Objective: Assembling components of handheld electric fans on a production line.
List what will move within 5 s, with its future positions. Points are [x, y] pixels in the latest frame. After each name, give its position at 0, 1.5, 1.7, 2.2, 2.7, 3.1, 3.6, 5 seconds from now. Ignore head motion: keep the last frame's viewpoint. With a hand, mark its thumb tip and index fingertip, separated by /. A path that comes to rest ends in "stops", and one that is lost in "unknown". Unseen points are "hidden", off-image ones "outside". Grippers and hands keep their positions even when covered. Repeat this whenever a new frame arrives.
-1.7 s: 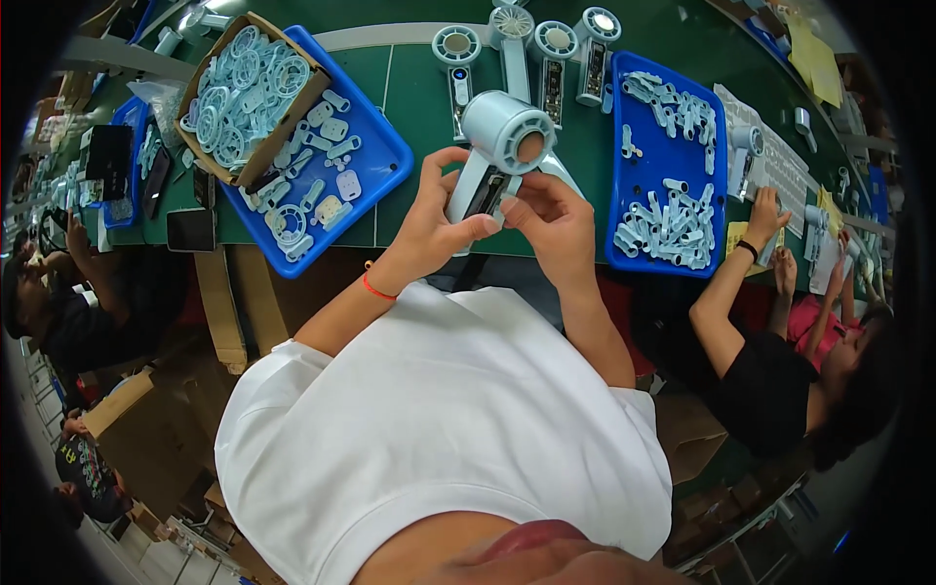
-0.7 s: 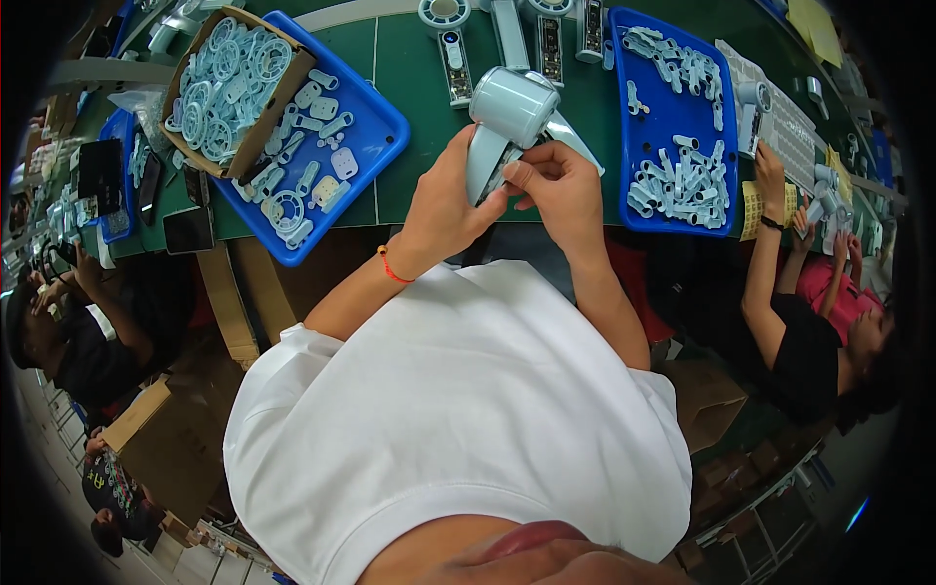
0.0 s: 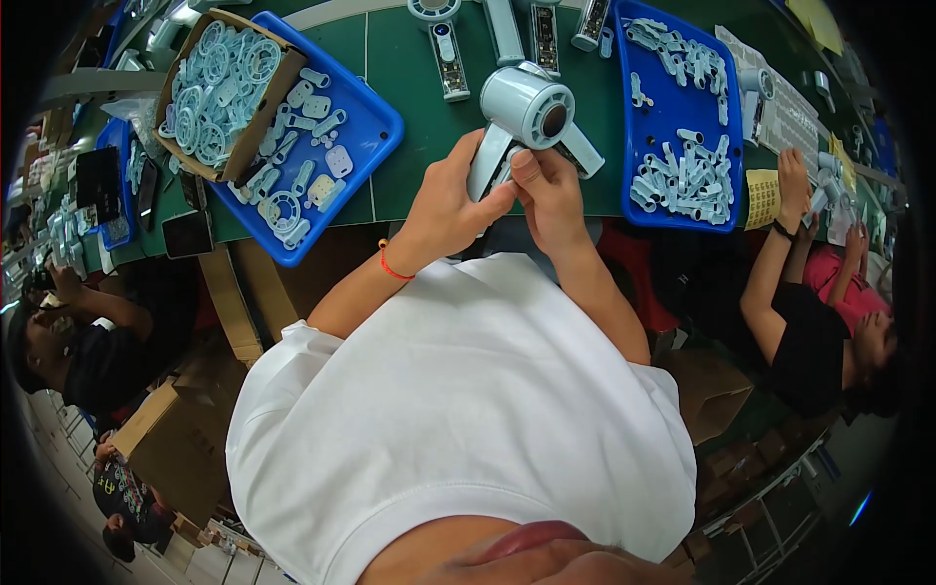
pale blue handheld fan: [513, 127] [659, 169] [657, 157] [497, 173] [505, 192] [502, 193] [509, 186] outside
pale blue handheld fan: hidden outside outside [374, 52] stops
pale blue handheld fan: [592, 19] [592, 19] [592, 19] hidden hidden hidden hidden outside
small pale blue button cover: [509, 162] hidden hidden hidden hidden hidden [506, 184] hidden
left hand: [514, 192]/[495, 141] outside outside [367, 83]/[410, 48] [494, 203]/[506, 164] [489, 202]/[502, 169] [497, 193]/[478, 130] outside
right hand: [519, 156]/[497, 140] [612, 190]/[630, 166] [609, 182]/[626, 156] [511, 217]/[514, 155] [511, 209]/[515, 167] [511, 206]/[519, 169] [514, 211]/[523, 161] [633, 157]/[636, 135]

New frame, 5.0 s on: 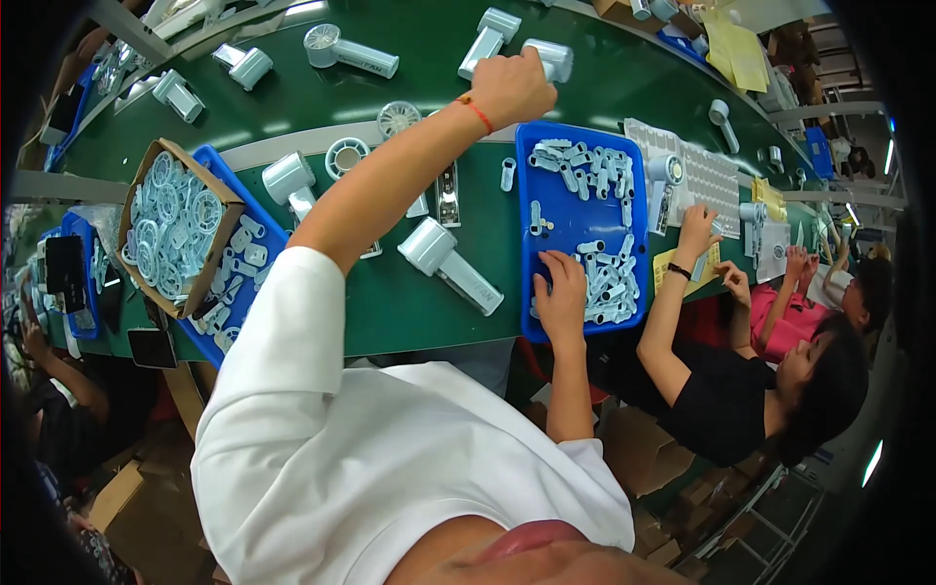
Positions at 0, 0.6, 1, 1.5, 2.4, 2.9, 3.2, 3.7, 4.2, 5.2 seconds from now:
pale blue handheld fan: [538, 63] [499, 165] stops
pale blue handheld fan: [348, 51] [366, 45] [363, 72] [415, 318] [420, 287] [428, 287] [430, 289] [434, 353] [388, 317] [386, 241]
small pale blue button cover: hidden [560, 278] [527, 270] [447, 322] [431, 314] [432, 312] [429, 315] hidden hidden [386, 254]
left hand: [543, 94]/[521, 77] [444, 46]/[409, 36] [393, 41]/[361, 14] [403, 357]/[421, 294] [435, 340]/[404, 269] [430, 334]/[409, 277] [436, 341]/[421, 282] [419, 401]/[435, 404] [393, 334]/[389, 299] [388, 265]/[366, 212]
right hand: [540, 275]/[542, 254] [548, 281]/[550, 264] [531, 268]/[534, 241] [451, 316]/[451, 285] [431, 312]/[437, 295] [432, 309]/[441, 306] [426, 319]/[430, 280] [394, 321]/[399, 302] [413, 328]/[404, 290] [414, 349]/[420, 295]

